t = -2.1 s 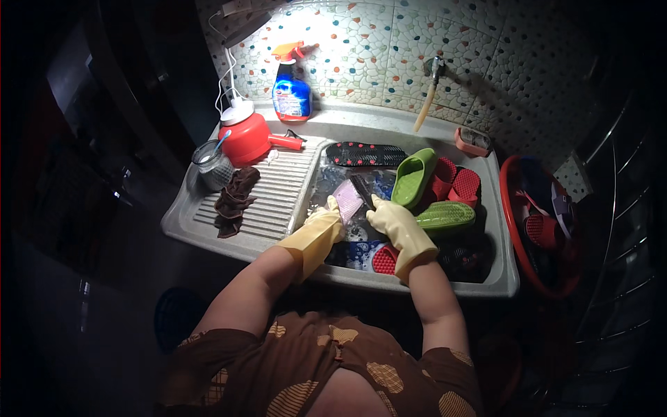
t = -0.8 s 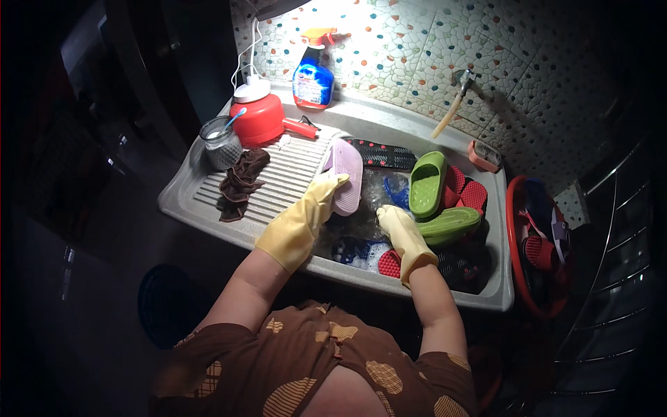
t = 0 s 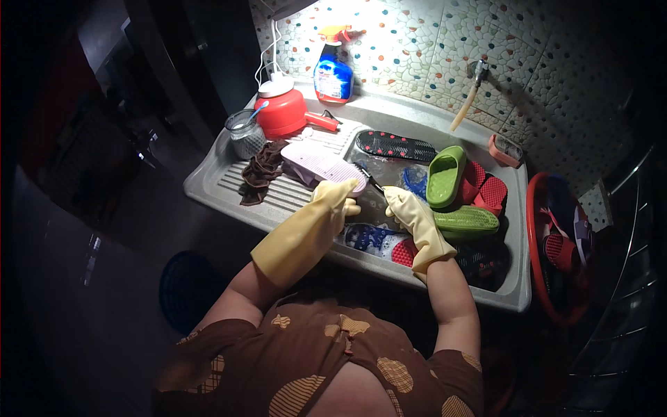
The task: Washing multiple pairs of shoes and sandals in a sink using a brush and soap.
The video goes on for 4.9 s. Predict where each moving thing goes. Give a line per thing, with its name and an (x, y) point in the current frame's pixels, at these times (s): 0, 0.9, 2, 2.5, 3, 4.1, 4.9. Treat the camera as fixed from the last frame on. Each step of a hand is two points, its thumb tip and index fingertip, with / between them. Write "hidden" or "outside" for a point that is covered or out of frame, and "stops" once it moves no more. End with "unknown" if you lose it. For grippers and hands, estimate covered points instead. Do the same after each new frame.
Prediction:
black scrubbing brush: (370, 179) (382, 190) (341, 178) (348, 180) (354, 173) (346, 156) (387, 191)
left hand: (353, 182)/(349, 188) (330, 190)/(335, 153) (349, 177)/(335, 159) (348, 178)/(333, 159) (350, 179)/(334, 159) (350, 177)/(334, 155) (348, 175)/(335, 153)
right hand: (389, 191)/(383, 193) (390, 202)/(397, 194) (348, 195)/(351, 176) (353, 199)/(360, 181) (358, 196)/(366, 180) (349, 179)/(359, 165) (383, 199)/(393, 194)

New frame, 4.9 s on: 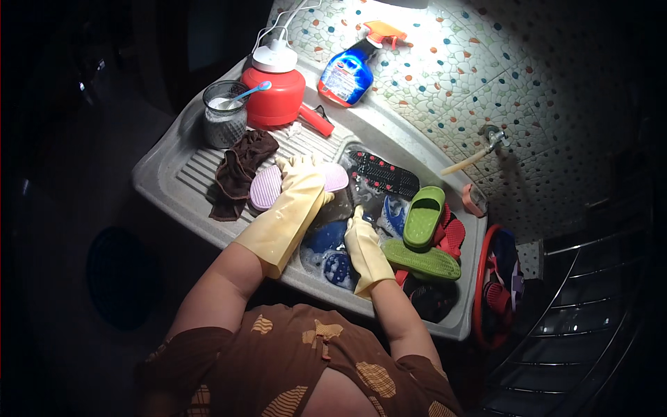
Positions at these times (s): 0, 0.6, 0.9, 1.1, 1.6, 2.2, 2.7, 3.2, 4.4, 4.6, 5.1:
lilac slipper: (299, 182) (297, 183) (298, 184) (295, 182) (295, 182) (298, 176) (306, 179) (310, 183) (340, 223) (339, 202) (329, 193)
black scrubbing brush: (357, 208) (345, 170) (342, 194) (347, 172) (333, 182) (335, 167) (306, 186) (323, 169) (370, 206) (375, 196) (341, 196)
left hand: (331, 191)/(320, 160) (332, 190)/(320, 159) (333, 189)/(320, 158) (331, 189)/(319, 158) (330, 188)/(317, 157) (306, 200)/(284, 153) (304, 198)/(283, 155) (314, 203)/(297, 162) (341, 215)/(334, 209) (337, 184)/(339, 176) (324, 193)/(309, 150)
right hand: (353, 218)/(362, 212) (343, 195)/(351, 178) (341, 219)/(348, 202) (344, 200)/(353, 183) (334, 206)/(337, 193) (338, 190)/(346, 174) (320, 218)/(320, 194) (332, 196)/(333, 185) (366, 222)/(365, 217) (372, 211)/(371, 204) (345, 220)/(345, 204)

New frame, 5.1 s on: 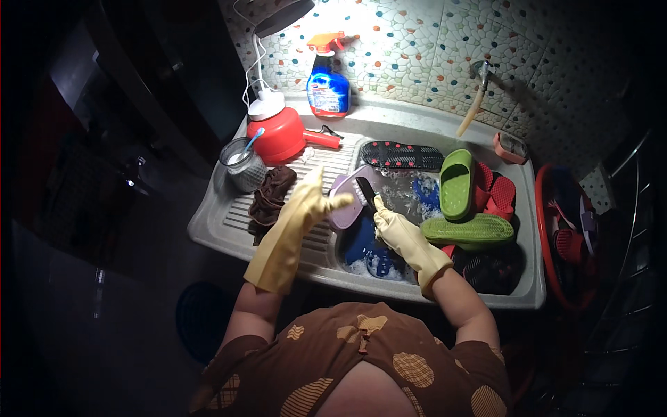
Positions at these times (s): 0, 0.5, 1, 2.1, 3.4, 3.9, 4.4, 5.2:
lilac slipper: (352, 196) (357, 189) (339, 181) (349, 183) (345, 178) (343, 178) (348, 178) (352, 180)
black scrubbing brush: (368, 195) (369, 190) (355, 171) (345, 180) (340, 186) (343, 164) (343, 167) (337, 183)
left hand: (345, 197)/(322, 167) (347, 214)/(338, 177) (345, 203)/(325, 174) (351, 203)/(334, 174) (343, 199)/(327, 181) (335, 196)/(324, 184) (330, 181)/(337, 180) (332, 193)/(336, 183)
right hand: (377, 215)/(377, 201) (373, 208)/(366, 207) (354, 184)/(358, 181) (350, 195)/(350, 179) (349, 199)/(348, 182) (346, 182)/(350, 166) (340, 187)/(343, 181) (350, 197)/(352, 184)

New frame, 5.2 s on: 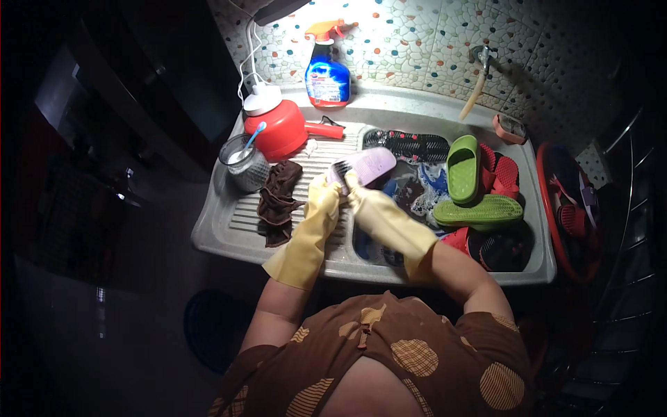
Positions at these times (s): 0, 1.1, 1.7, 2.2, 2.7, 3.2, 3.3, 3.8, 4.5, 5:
lilac slipper: (359, 170) (352, 171) (358, 170) (389, 189) (382, 178) (353, 180) (353, 179) (361, 184) (379, 173) (393, 170)
black scrubbing brush: (344, 174) (380, 157) (395, 164) (410, 186) (410, 184) (406, 183) (410, 181) (418, 173) (426, 164) (441, 158)
left hand: (340, 185)/(343, 174) (329, 184)/(329, 177) (339, 181)/(340, 173) (388, 221)/(385, 218) (374, 186)/(371, 186) (313, 171)/(317, 167) (313, 172)/(317, 168) (318, 173)/(320, 168) (315, 160)/(320, 157) (283, 190)/(274, 173)
right hand: (359, 187)/(359, 174) (381, 162)/(376, 179) (406, 165)/(406, 170) (405, 196)/(420, 198) (414, 200)/(417, 196) (407, 194)/(413, 180) (412, 196)/(418, 182) (417, 182)/(414, 182) (421, 171)/(421, 171) (435, 164)/(443, 161)

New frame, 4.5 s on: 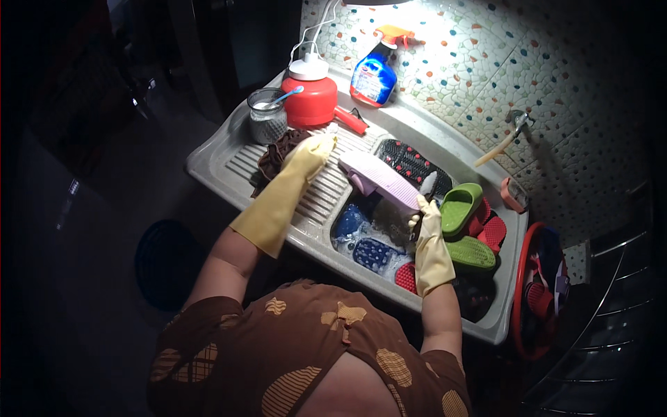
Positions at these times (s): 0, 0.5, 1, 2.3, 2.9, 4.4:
lilac slipper: (381, 180) (395, 183) (406, 184) (373, 176) (345, 180) (346, 176)
black scrubbing brush: (426, 191) (442, 192) (453, 192) (400, 182) (390, 208) (376, 158)
brown cloth: (276, 158) (281, 161) (347, 180) (283, 174) stops
left hand: (331, 141)/(335, 142) (289, 156)/(288, 138) (341, 206)/(345, 172) (364, 174)/(364, 161) (348, 178)/(333, 157) (353, 191)/(343, 162)
right hand: (419, 195)/(419, 195) (435, 193)/(442, 196) (442, 193)/(454, 198) (393, 194)/(389, 188) (396, 221)/(397, 210) (375, 168)/(386, 157)

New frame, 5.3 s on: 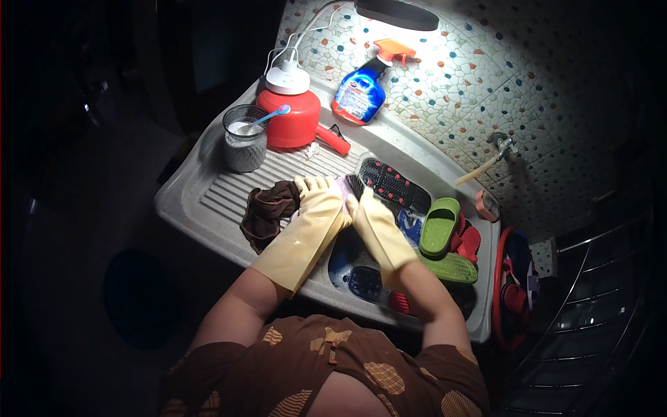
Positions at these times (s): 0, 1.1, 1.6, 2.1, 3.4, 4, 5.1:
black scrubbing brush: (355, 188) (355, 211) (354, 204) (355, 190) (368, 178) (353, 202) (336, 200)
left hand: (348, 210)/(325, 181) (347, 209)/(331, 175) (347, 206)/(330, 176) (348, 216)/(329, 174) (346, 217)/(328, 173) (348, 215)/(328, 171) (327, 228)/(309, 181)
right hand: (353, 199)/(371, 192) (353, 219)/(368, 208) (353, 214)/(368, 202) (351, 199)/(364, 197) (363, 188)/(373, 178) (369, 208)/(363, 193) (343, 210)/(347, 189)

